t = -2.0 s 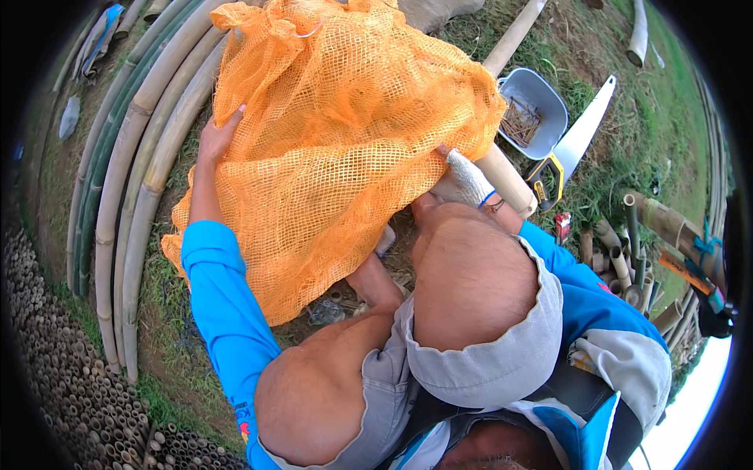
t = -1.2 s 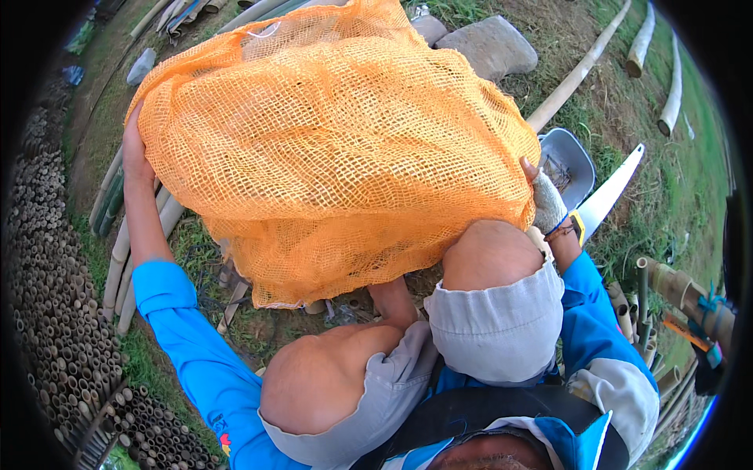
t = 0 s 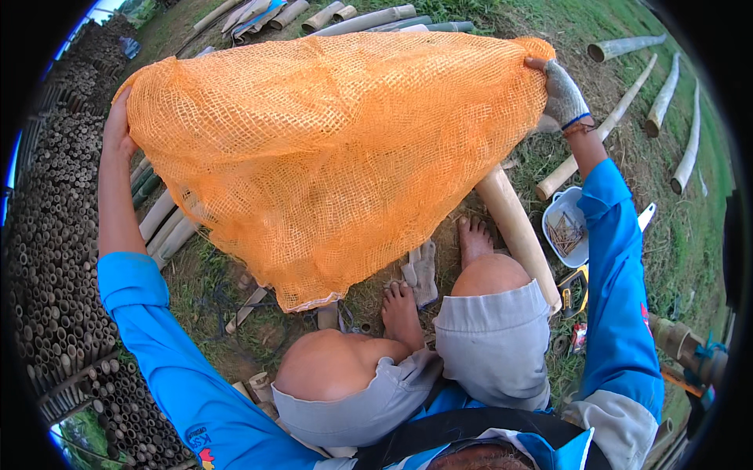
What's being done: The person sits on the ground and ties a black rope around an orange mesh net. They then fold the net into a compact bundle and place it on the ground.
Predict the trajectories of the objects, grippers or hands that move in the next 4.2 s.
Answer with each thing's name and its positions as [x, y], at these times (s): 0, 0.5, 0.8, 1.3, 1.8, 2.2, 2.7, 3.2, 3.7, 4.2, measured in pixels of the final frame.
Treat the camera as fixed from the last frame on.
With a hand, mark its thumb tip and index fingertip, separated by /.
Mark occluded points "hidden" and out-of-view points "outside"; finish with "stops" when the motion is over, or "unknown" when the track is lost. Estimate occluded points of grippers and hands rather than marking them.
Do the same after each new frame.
orange mesh net: [329, 147] [98, 94] [349, 155] [379, 222] [384, 221] [383, 220] [396, 219] [375, 218] [376, 220] [384, 221]
right hand: [526, 61]/[515, 59] outside [595, 109]/[584, 98] [547, 199]/[539, 190] [572, 163]/[564, 154] [548, 185]/[545, 170] [548, 206]/[548, 206] [492, 253]/[470, 221] [506, 252]/[490, 238] [520, 258]/[500, 242]

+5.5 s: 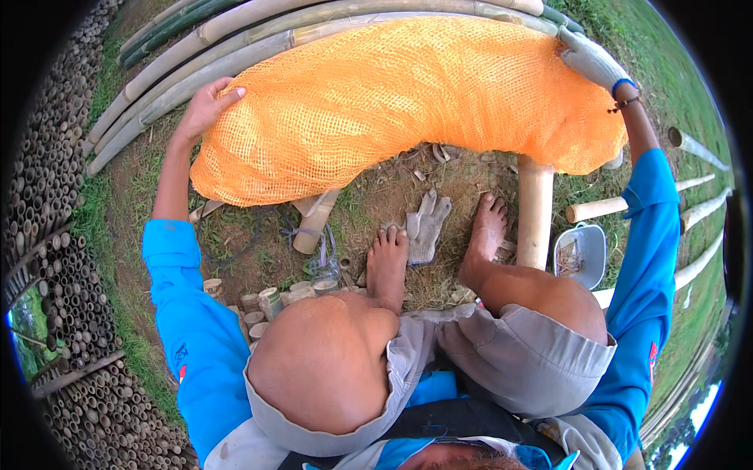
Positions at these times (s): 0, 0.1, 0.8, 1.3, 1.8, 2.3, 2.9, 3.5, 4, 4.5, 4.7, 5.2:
orange mesh net: [406, 92] [398, 84] [400, 77] [396, 70] [422, 25] [349, 48] [322, 127] [327, 133] [330, 135] [323, 136] [326, 135] [304, 139]
left hand: [243, 92]/[244, 88] [237, 83]/[234, 77] [354, 91]/[341, 69] [426, 110]/[410, 53] outside [209, 109]/[235, 67] [238, 167]/[238, 159] [270, 169]/[271, 137] [264, 204]/[270, 172] [248, 147]/[226, 148] [263, 153]/[252, 154] [226, 175]/[225, 161]
right hand: [568, 53]/[555, 34] [541, 36]/[533, 19] [468, 128]/[453, 87] [487, 105]/[470, 64] [487, 65]/[492, 11] [352, 121]/[307, 64] [357, 188]/[332, 151] [388, 93]/[399, 90] [368, 165]/[376, 161] [396, 106]/[404, 92] [423, 124]/[445, 110] [415, 149]/[417, 142]

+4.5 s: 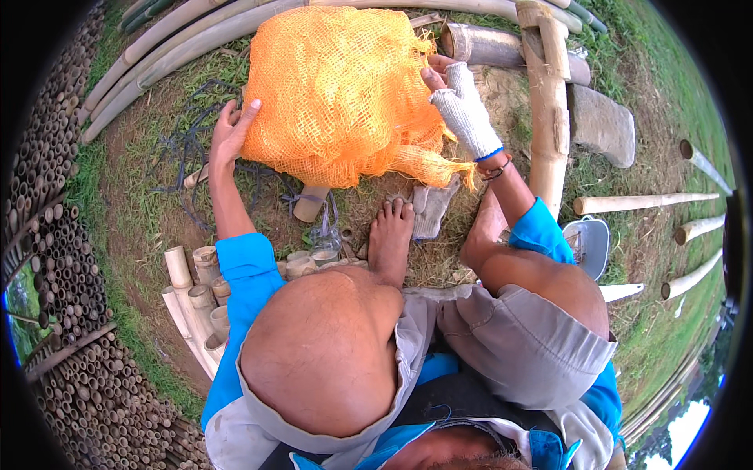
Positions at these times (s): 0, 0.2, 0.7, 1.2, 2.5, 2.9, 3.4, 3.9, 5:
orange mesh net: [341, 96] [344, 96] [320, 98] [311, 100] [325, 102] [331, 103] [313, 109] [321, 113] [309, 113]
left hand: [259, 102]/[235, 103] [275, 110]/[262, 111] [234, 129]/[233, 115] [227, 123]/[212, 113] [371, 139]/[370, 95] [371, 142]/[374, 109] [363, 130]/[359, 103] [328, 117]/[346, 111] [336, 168]/[346, 145]
right hand: [424, 73]/[432, 61] [447, 97]/[471, 87] [435, 121]/[438, 114] [376, 171]/[362, 113] [421, 119]/[407, 121] [443, 96]/[433, 92] [333, 97]/[331, 101] [426, 140]/[392, 99] [392, 142]/[348, 121]

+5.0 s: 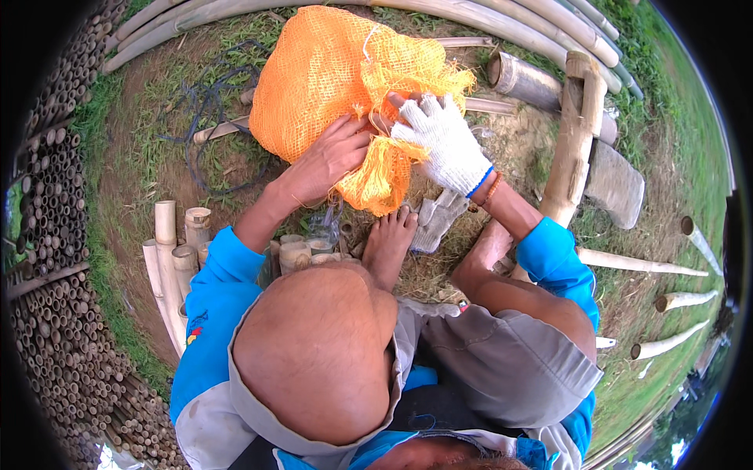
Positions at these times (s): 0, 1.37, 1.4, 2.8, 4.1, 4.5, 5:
orange mesh net: [347, 100] [354, 105] [353, 107] [349, 100] [459, 75] [399, 124] [395, 132]
flat wooden board: hidden hidden hidden hidden [341, 132] [305, 128] [305, 128]
left hand: [358, 162]/[374, 142] [374, 172]/[371, 125] [372, 170]/[371, 125] [358, 95]/[346, 54] [339, 89]/[332, 80] [299, 52]/[298, 35] [422, 131]/[425, 99]
right hand: [419, 151]/[384, 119] [432, 133]/[432, 100] [442, 133]/[444, 96] [400, 129]/[369, 113] [539, 115]/[555, 88] [449, 181]/[423, 157] [451, 198]/[423, 170]

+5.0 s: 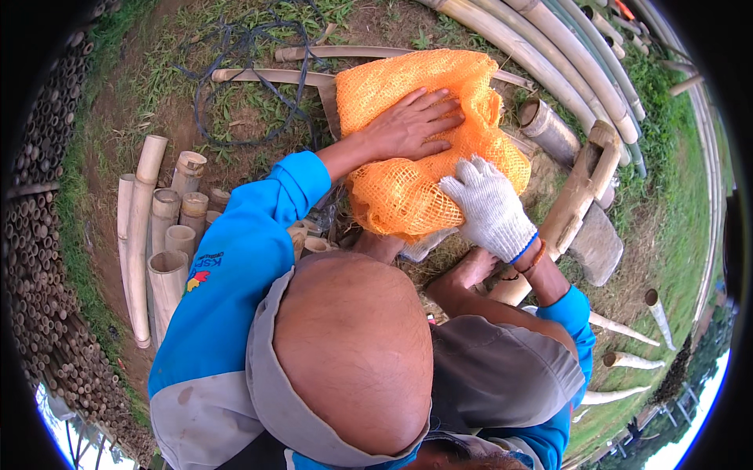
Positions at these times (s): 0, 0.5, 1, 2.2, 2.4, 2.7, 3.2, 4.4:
orange mesh net: [424, 139] [421, 119] [424, 111] [419, 100] [418, 100] [417, 93] [414, 89] [395, 103]
left hand: [447, 145]/[458, 117] [375, 82]/[407, 89] [418, 144]/[400, 74] [398, 150]/[394, 73] [392, 149]/[391, 79] [385, 136]/[390, 78] [318, 76]/[301, 65] [405, 138]/[390, 73]
right hand: [459, 217]/[442, 183] [443, 111]/[439, 95] [431, 90]/[439, 80] [446, 115]/[446, 69] [463, 138]/[456, 83] [482, 122]/[468, 87] [491, 43]/[480, 20] [410, 63]/[411, 31]

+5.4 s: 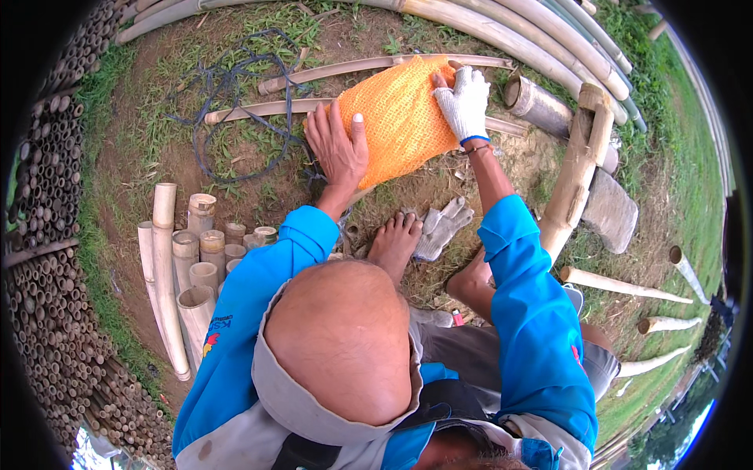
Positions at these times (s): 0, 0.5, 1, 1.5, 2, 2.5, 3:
orange mesh net: [398, 120] [391, 121] [393, 117] [433, 138] [475, 187] [481, 194] [482, 191]
left hand: [365, 119]/[333, 101] [343, 117]/[322, 120] [319, 95]/[313, 93] [350, 114]/[347, 114] [426, 181]/[410, 178] [421, 180]/[417, 186] [353, 159]/[346, 166]
right hand: [431, 79]/[451, 68] [433, 82]/[452, 90] [472, 94]/[462, 92] [517, 105]/[502, 104] [526, 155]/[532, 157] [508, 150]/[518, 121] [488, 221]/[487, 187]

